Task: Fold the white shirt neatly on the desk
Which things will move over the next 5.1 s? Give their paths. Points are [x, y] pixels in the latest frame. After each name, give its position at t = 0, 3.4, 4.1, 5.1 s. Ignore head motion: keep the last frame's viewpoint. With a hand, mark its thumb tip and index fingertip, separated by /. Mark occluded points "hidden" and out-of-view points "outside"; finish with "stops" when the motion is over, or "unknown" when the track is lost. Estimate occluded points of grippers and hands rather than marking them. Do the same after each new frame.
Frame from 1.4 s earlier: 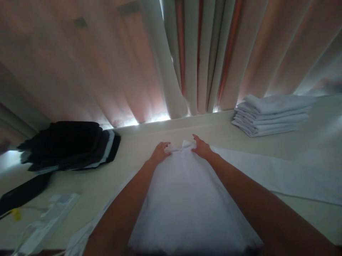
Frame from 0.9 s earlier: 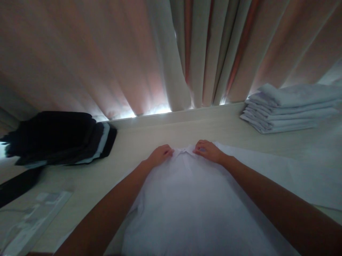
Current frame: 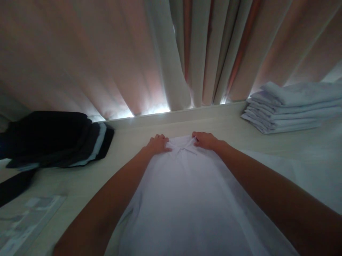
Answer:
white long-sleeved collared shirt: [190, 203] [187, 246] [186, 213] [189, 211]
left hand: [171, 149]/[168, 141] [145, 185]/[144, 175] [154, 174]/[150, 172] [154, 171]/[148, 160]
right hand: [195, 143]/[193, 138] [287, 104]/[288, 118] [213, 197]/[213, 187] [215, 185]/[215, 168]

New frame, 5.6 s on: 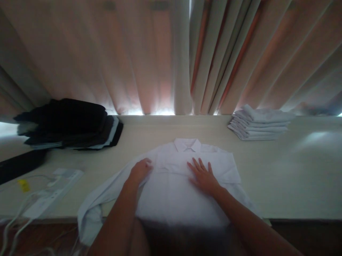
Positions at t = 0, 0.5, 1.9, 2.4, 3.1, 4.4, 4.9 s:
left hand: [151, 166]/[152, 162] [159, 168]/[158, 167] [174, 162]/[172, 165] [174, 161]/[174, 167] [178, 164]/[177, 166] [179, 168]/[177, 170] [178, 167]/[178, 171]
right hand: [190, 178]/[189, 164] [175, 179]/[171, 170] [185, 160]/[182, 163] [179, 165]/[177, 166] [180, 165]/[178, 165] [179, 168]/[178, 167] [179, 169]/[177, 169]

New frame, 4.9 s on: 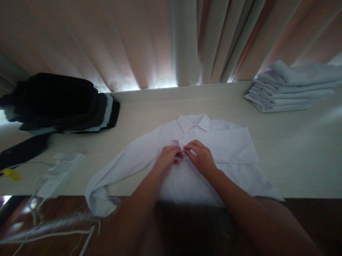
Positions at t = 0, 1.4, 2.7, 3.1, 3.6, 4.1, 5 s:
left hand: [183, 148]/[184, 152] [189, 146]/[188, 151] [191, 149]/[190, 152] [191, 149]/[191, 154] [188, 150]/[186, 157] [189, 154]/[189, 158] [188, 150]/[186, 154]
right hand: [185, 150]/[183, 150] [188, 149]/[189, 147] [191, 148]/[191, 147] [192, 148]/[192, 147] [191, 149]/[190, 149] [193, 151]/[190, 150] [190, 149]/[189, 148]

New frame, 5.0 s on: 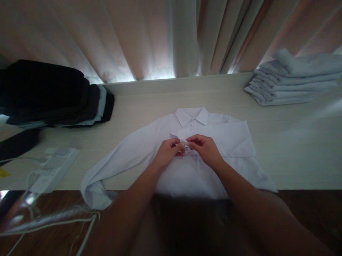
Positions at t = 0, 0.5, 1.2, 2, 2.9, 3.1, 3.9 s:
left hand: [185, 144]/[183, 148] [180, 142]/[179, 144] [162, 134]/[166, 128] [155, 128]/[154, 130] [168, 137]/[162, 130] [168, 139]/[161, 131] [157, 134]/[157, 125]
right hand: [187, 144]/[186, 142] [186, 143]/[186, 142] [186, 151]/[180, 138] [176, 157]/[173, 142] [247, 149]/[236, 137] [257, 152]/[249, 138] [226, 140]/[232, 128]

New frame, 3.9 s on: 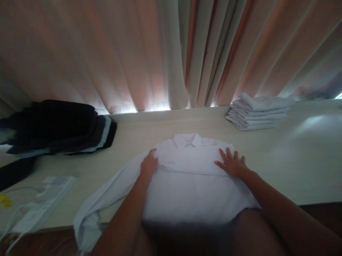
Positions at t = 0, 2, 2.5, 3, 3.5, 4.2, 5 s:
white long-sleeved collared shirt: [190, 181] [200, 183] [193, 175] [191, 176] stops
left hand: [155, 159]/[155, 150] [167, 154]/[166, 154] [179, 162]/[179, 157] [177, 161]/[177, 164] [178, 160]/[175, 167] [177, 162]/[172, 168] [177, 166]/[175, 168]
right hand: [216, 161]/[220, 150] [174, 184]/[172, 180] [185, 156]/[185, 153] [181, 161]/[181, 160] [179, 162]/[179, 161] [177, 165]/[178, 165] [178, 165]/[178, 165]

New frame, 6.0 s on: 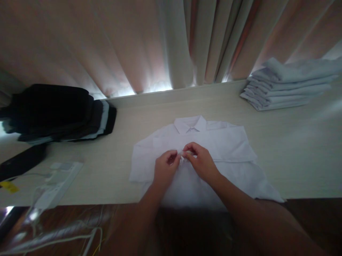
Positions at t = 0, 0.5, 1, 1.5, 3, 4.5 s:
left hand: [180, 156]/[181, 155] [181, 157]/[182, 158] [181, 158]/[183, 156] [180, 159]/[180, 158] [179, 159]/[182, 158] [169, 153]/[167, 147]
right hand: [184, 154]/[183, 151] [183, 156]/[184, 155] [182, 157]/[182, 156] [182, 157]/[184, 157] [183, 158]/[184, 158] [185, 148]/[186, 146]

